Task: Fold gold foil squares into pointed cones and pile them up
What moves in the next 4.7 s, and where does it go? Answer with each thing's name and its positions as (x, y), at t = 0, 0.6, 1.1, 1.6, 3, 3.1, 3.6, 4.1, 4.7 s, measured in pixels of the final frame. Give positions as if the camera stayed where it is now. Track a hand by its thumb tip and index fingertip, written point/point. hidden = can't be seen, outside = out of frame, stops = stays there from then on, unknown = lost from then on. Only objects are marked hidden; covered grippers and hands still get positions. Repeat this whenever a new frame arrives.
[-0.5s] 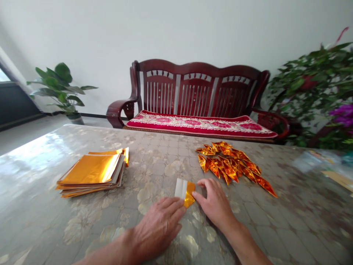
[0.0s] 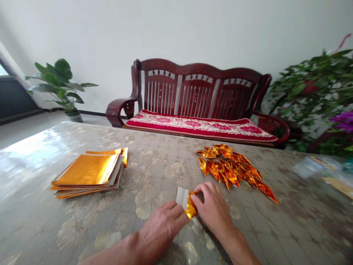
gold foil paper piece: (187, 202) (189, 205) (191, 209) (192, 209) (191, 212) (191, 214) (189, 220) stops
left hand: (185, 225)/(188, 228) (187, 222)/(195, 211) (188, 224)/(192, 219) (188, 223)/(192, 219) (188, 225)/(192, 217) (189, 224)/(191, 215) (186, 226)/(187, 213) (187, 226)/(187, 210) (186, 226)/(186, 198)
right hand: (195, 194)/(196, 194) (195, 192)/(194, 190) (195, 193)/(194, 192) (195, 196)/(196, 198) (193, 198)/(193, 202) (193, 198)/(192, 201) (191, 196)/(189, 201) (190, 198)/(188, 202) (191, 200)/(188, 203)

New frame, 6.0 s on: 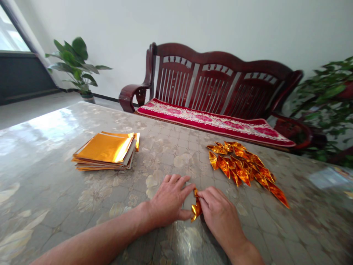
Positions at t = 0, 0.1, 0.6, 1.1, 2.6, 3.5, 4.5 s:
right hand: (203, 196)/(198, 199) (203, 196)/(198, 199) (201, 196)/(197, 202) (200, 197)/(198, 205) (204, 203)/(197, 205) (209, 204)/(198, 204) (212, 213)/(202, 209)

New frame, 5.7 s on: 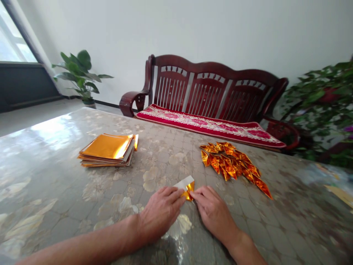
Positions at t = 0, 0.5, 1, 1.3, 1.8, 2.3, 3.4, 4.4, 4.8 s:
gold foil paper piece: (188, 189) (184, 191) (185, 192) (185, 191) (185, 193) (186, 192) (187, 197) (186, 201) (186, 201)
left hand: (180, 209)/(188, 201) (178, 213)/(181, 209) (182, 223)/(186, 205) (184, 223)/(188, 203) (182, 221)/(188, 204) (180, 212)/(191, 199) (185, 225)/(194, 204) (182, 196)/(183, 197) (182, 195)/(181, 195)
right hand: (197, 198)/(190, 199) (194, 199)/(187, 197) (192, 194)/(188, 198) (190, 197)/(191, 197) (193, 200)/(190, 199) (196, 200)/(187, 204) (191, 191)/(191, 191) (190, 193)/(187, 194) (189, 194)/(187, 194)

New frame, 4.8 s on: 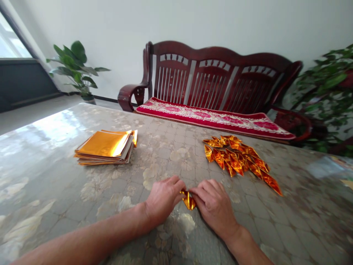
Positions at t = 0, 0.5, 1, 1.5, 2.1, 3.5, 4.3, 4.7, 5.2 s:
gold foil paper piece: (189, 199) (189, 201) (189, 202) (189, 201) (190, 204) (191, 178) (196, 188) (192, 189) (192, 190)
left hand: (184, 194)/(184, 193) (183, 192)/(182, 194) (181, 203)/(181, 202) (185, 196)/(180, 196) (186, 200)/(182, 198) (184, 183)/(186, 190) (191, 185)/(191, 185) (189, 180)/(191, 183) (190, 181)/(190, 185)
right hand: (192, 192)/(190, 193) (194, 193)/(193, 195) (197, 201)/(192, 199) (194, 200)/(197, 200) (198, 200)/(201, 202) (204, 186)/(203, 191) (199, 185)/(195, 179) (197, 188)/(194, 176) (197, 188)/(192, 174)

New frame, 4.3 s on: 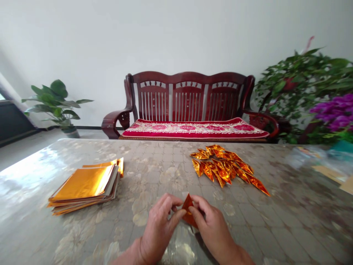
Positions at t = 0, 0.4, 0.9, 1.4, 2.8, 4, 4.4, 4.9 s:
gold foil paper piece: (188, 210) (184, 213) (184, 213) (183, 215) (186, 220) (190, 222) (189, 218) (186, 213)
left hand: (182, 208)/(182, 208) (179, 202)/(182, 205) (181, 204)/(182, 208) (180, 204)/(183, 207) (181, 205)/(182, 208) (185, 198)/(181, 211) (187, 201)/(182, 208) (183, 199)/(179, 203)
right hand: (191, 205)/(186, 200) (189, 209)/(184, 197) (189, 209)/(181, 195) (188, 209)/(180, 197) (188, 206)/(185, 211) (189, 205)/(187, 212) (189, 206)/(184, 204) (190, 205)/(183, 206)

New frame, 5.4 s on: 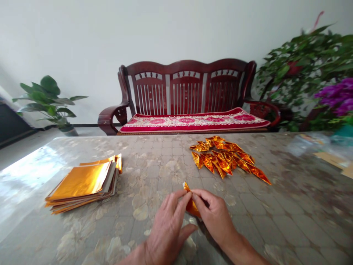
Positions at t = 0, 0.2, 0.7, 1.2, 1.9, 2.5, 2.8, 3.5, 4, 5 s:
gold foil paper piece: (191, 204) (191, 204) (179, 198) (178, 197) (179, 198) (177, 197) stops
left hand: (187, 222)/(194, 195) (183, 215)/(193, 194) (181, 197)/(182, 195) (182, 191)/(181, 195) (182, 192)/(181, 193) (183, 192)/(182, 199) (184, 192)/(184, 202) (184, 193)/(184, 202) (185, 195)/(182, 201) (186, 193)/(186, 200)
right hand: (193, 194)/(186, 195) (194, 193)/(185, 193) (194, 202)/(186, 191) (195, 190)/(189, 195) (190, 197)/(184, 193) (187, 196)/(185, 196) (189, 195)/(187, 200) (193, 197)/(191, 205) (191, 194)/(191, 196) (192, 194)/(188, 192)

